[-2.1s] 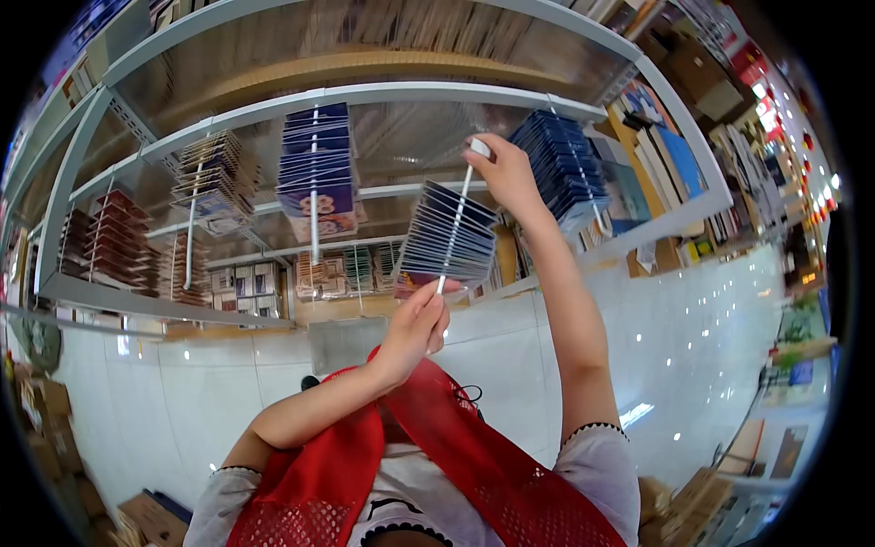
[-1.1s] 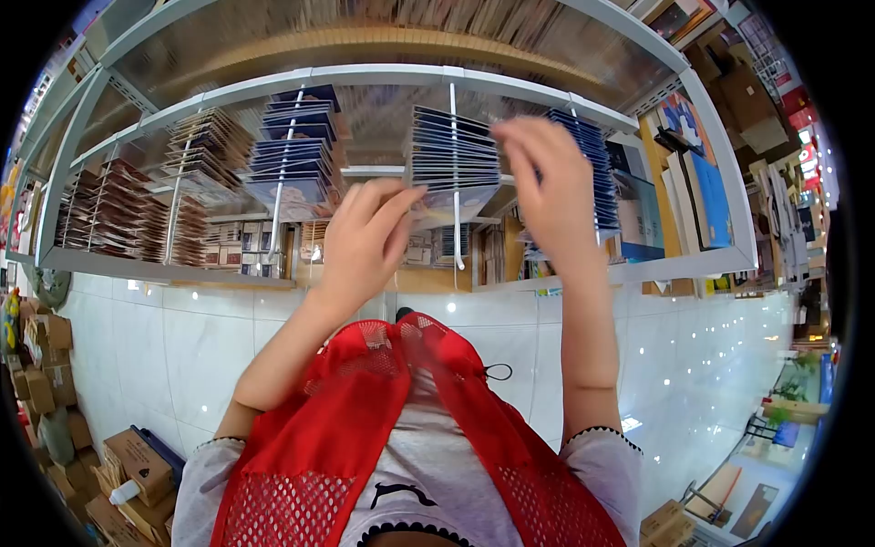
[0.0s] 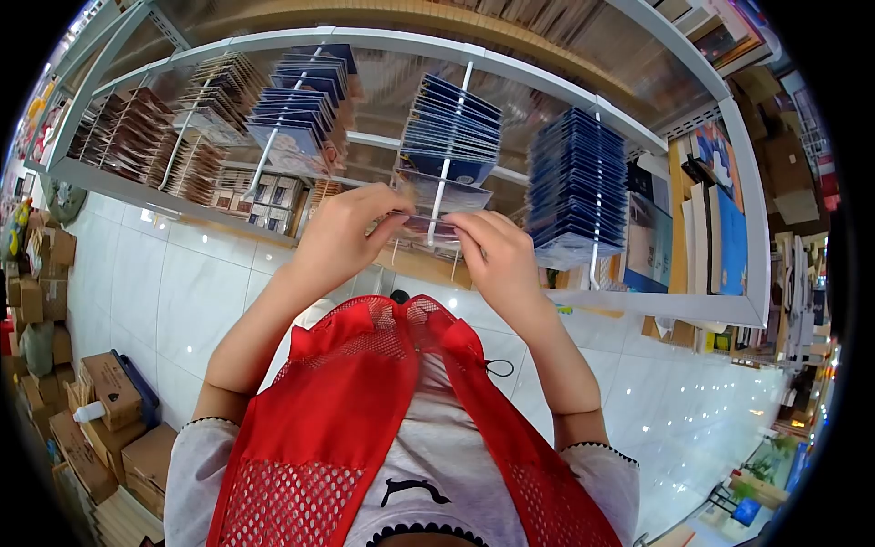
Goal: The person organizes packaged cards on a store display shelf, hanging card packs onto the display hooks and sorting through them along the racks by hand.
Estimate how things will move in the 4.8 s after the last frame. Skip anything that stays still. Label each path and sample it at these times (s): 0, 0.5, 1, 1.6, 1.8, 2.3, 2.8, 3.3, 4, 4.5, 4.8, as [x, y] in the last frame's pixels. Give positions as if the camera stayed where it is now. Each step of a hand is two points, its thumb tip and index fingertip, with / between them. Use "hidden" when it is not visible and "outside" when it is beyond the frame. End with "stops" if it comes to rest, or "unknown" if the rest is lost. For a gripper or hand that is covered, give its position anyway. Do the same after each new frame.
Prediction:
bunch of blue packaged cards: [450, 144] [451, 132] [450, 134] [453, 111] [460, 95] [464, 89] [464, 80] [457, 91] stops
left hand: [398, 221]/[404, 209] [399, 184]/[408, 164] [395, 205]/[404, 196] [429, 125]/[442, 88] [430, 107]/[444, 79] [444, 104]/[459, 79] [421, 115]/[434, 101] [413, 145]/[425, 135] [396, 210]/[406, 198] [402, 196]/[410, 185] [396, 201]/[404, 193]
right hand: [458, 235]/[451, 221] [478, 202]/[471, 182] [473, 218]/[464, 210] [467, 140]/[466, 93] [482, 114]/[481, 79] [478, 110]/[481, 87] [482, 127]/[473, 101] [482, 173]/[470, 151] [469, 233]/[471, 222] [472, 214]/[474, 204] [466, 215]/[465, 211]

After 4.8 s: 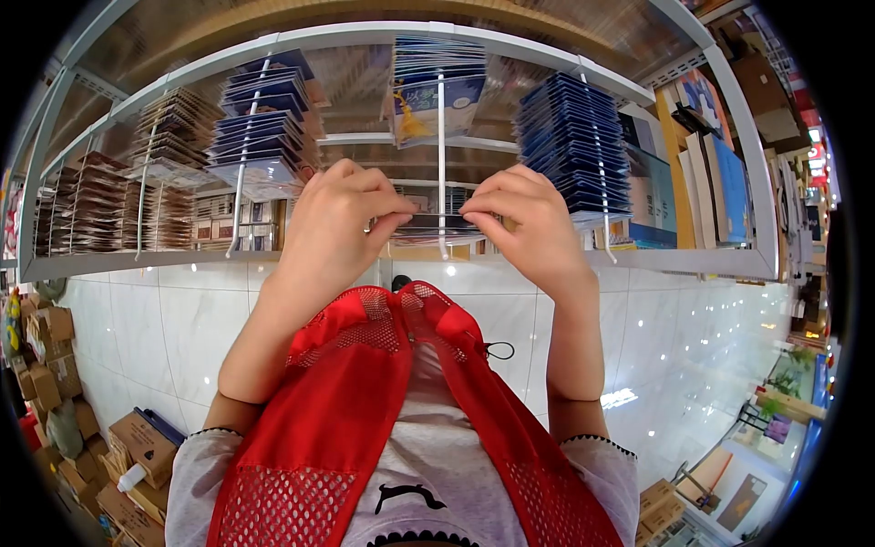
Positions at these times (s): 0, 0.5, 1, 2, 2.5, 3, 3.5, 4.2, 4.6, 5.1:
bunch of blue packaged cards: [439, 89] [440, 81] [439, 88] [439, 61] [437, 85] [438, 107] [438, 115] [440, 124] [440, 130] [440, 141]
left hand: [395, 218]/[402, 207] [404, 96]/[409, 84] [397, 171]/[402, 160] [410, 88]/[411, 74] [386, 147]/[400, 142] [383, 188]/[399, 178] [395, 204]/[402, 192] [392, 190]/[394, 178] [403, 116]/[412, 102] [396, 174]/[401, 167]
right hand: [474, 218]/[471, 213] [463, 94]/[457, 81] [465, 175]/[464, 172] [459, 105]/[455, 84] [465, 150]/[459, 146] [464, 185]/[461, 176] [475, 207]/[476, 200] [467, 194]/[470, 187] [472, 123]/[469, 110] [473, 173]/[472, 168]

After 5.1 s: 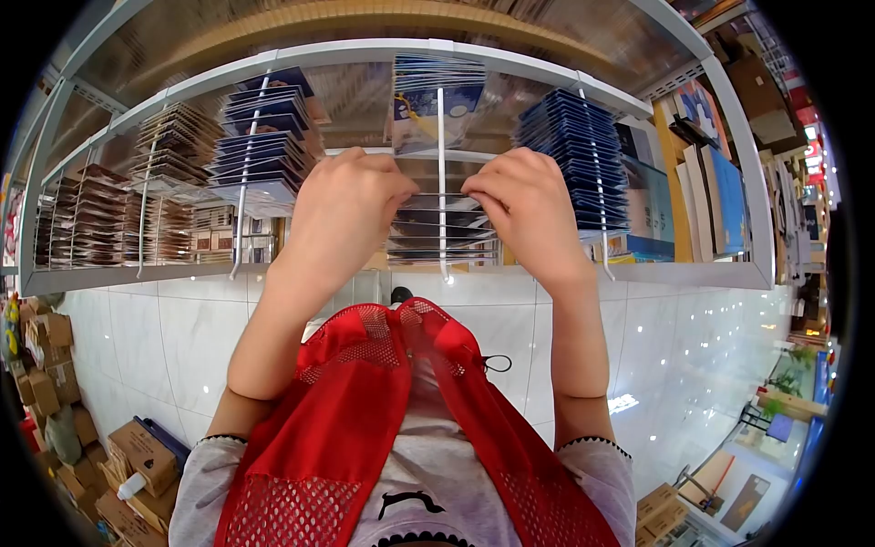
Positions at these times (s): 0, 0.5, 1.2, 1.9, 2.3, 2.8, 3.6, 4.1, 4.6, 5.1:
left hand: [397, 197]/[401, 189] [408, 105]/[411, 96] [400, 169]/[405, 162] [406, 96]/[410, 85] [410, 89]/[411, 75] [400, 125]/[403, 118] [398, 160]/[398, 151] [403, 138]/[407, 130] [404, 162]/[410, 154] [400, 94]/[408, 87]
right hand: [473, 195]/[472, 190] [465, 107]/[461, 86] [468, 177]/[468, 174] [466, 99]/[459, 75] [472, 118]/[458, 102] [474, 145]/[465, 139] [474, 171]/[466, 160] [467, 135]/[461, 133] [472, 166]/[465, 164] [465, 94]/[458, 86]

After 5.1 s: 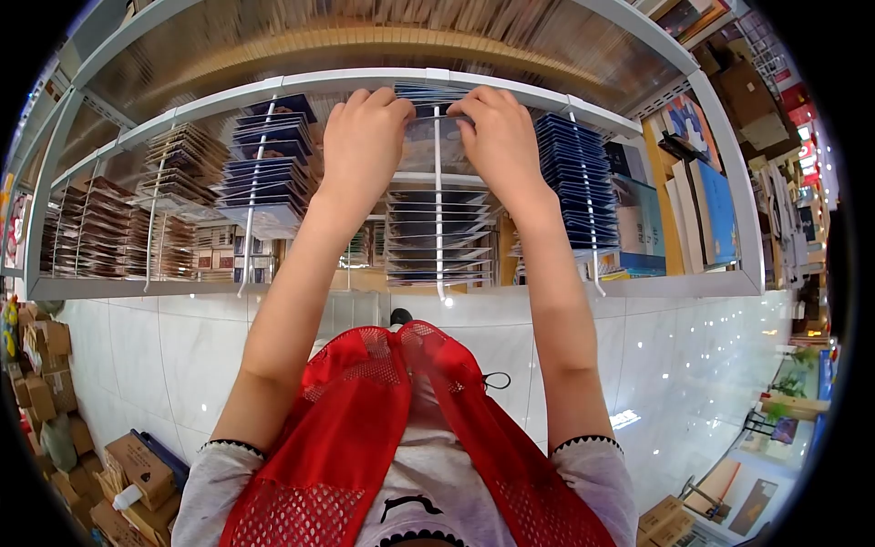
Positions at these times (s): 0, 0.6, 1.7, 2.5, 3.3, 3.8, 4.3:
left hand: [399, 123]/[407, 116] [396, 183]/[401, 175] [396, 115]/[399, 111] [397, 168]/[400, 162] [392, 140]/[397, 136] [394, 154]/[400, 143] [396, 115]/[401, 111]
right hand: [460, 122]/[454, 114] [462, 179]/[459, 180] [460, 134]/[456, 130] [466, 170]/[459, 160] [463, 145]/[458, 139] [462, 157]/[456, 152] [465, 120]/[459, 111]

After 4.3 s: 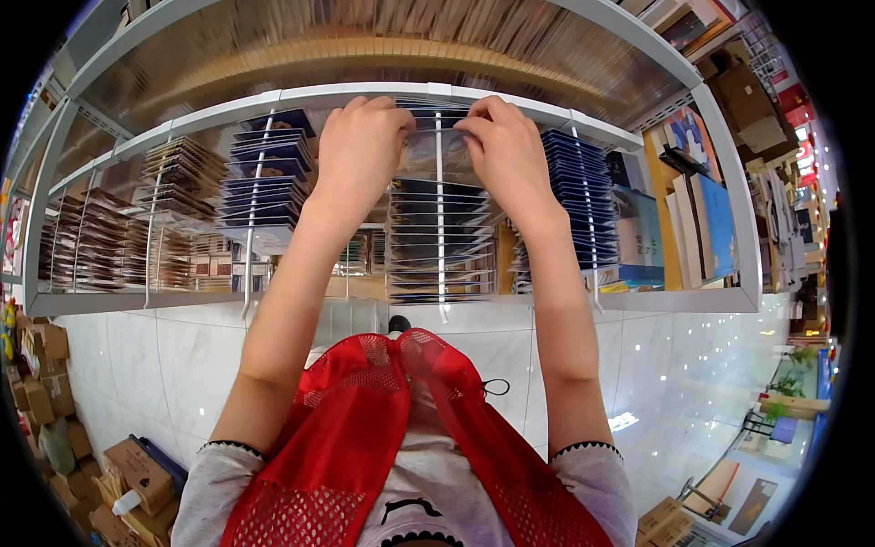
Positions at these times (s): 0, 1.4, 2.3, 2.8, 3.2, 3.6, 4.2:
left hand: [397, 132]/[402, 128] [407, 129]/[408, 124] [402, 119]/[409, 108] [406, 131]/[408, 130] [405, 147]/[407, 143] [406, 128]/[406, 112] [437, 149]/[410, 140]
right hand: [467, 138]/[461, 128] [465, 141]/[460, 129] [451, 136]/[461, 123] [454, 161]/[463, 149] [456, 185]/[464, 165] [446, 146]/[468, 96] [441, 182]/[471, 124]

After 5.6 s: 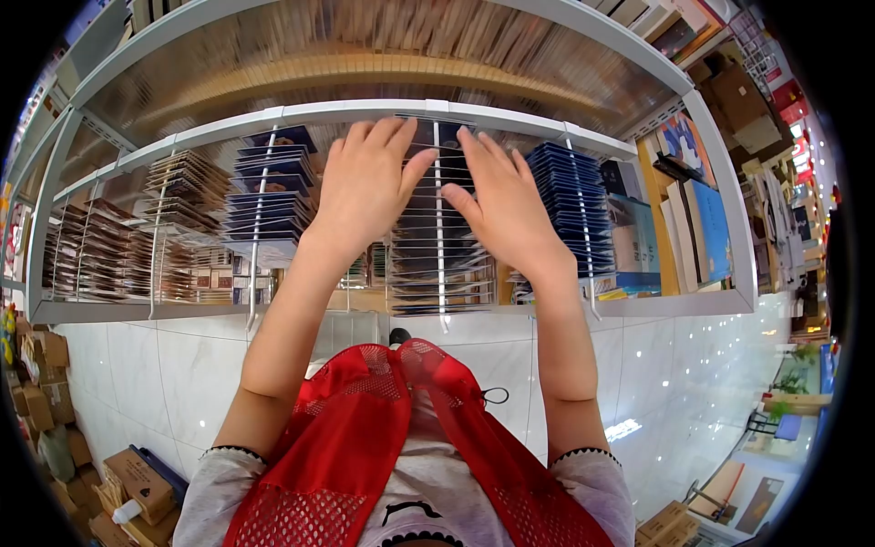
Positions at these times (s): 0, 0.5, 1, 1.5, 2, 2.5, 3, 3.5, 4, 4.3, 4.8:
purple illustrated card pack: [262, 253] [262, 253] [262, 253] [262, 253] [262, 253] [262, 253] [262, 253] [262, 253] [258, 249] [259, 284] [251, 319]
left hand: [422, 152]/[411, 123] [421, 158]/[409, 132] [430, 149]/[414, 125] [427, 152]/[415, 135] [431, 129]/[412, 116] [422, 135]/[410, 122] [428, 148]/[411, 119] [216, 261]/[218, 241] [225, 262]/[231, 246] [235, 288]/[234, 279] [227, 308]/[226, 299]
right hand: [440, 191]/[468, 134] [432, 173]/[459, 122] [429, 160]/[457, 111] [433, 173]/[456, 124] [438, 154]/[464, 108] [430, 152]/[457, 108] [436, 166]/[461, 116] [383, 426]/[374, 305] [281, 258]/[268, 243] [287, 291]/[269, 278] [279, 311]/[265, 299]

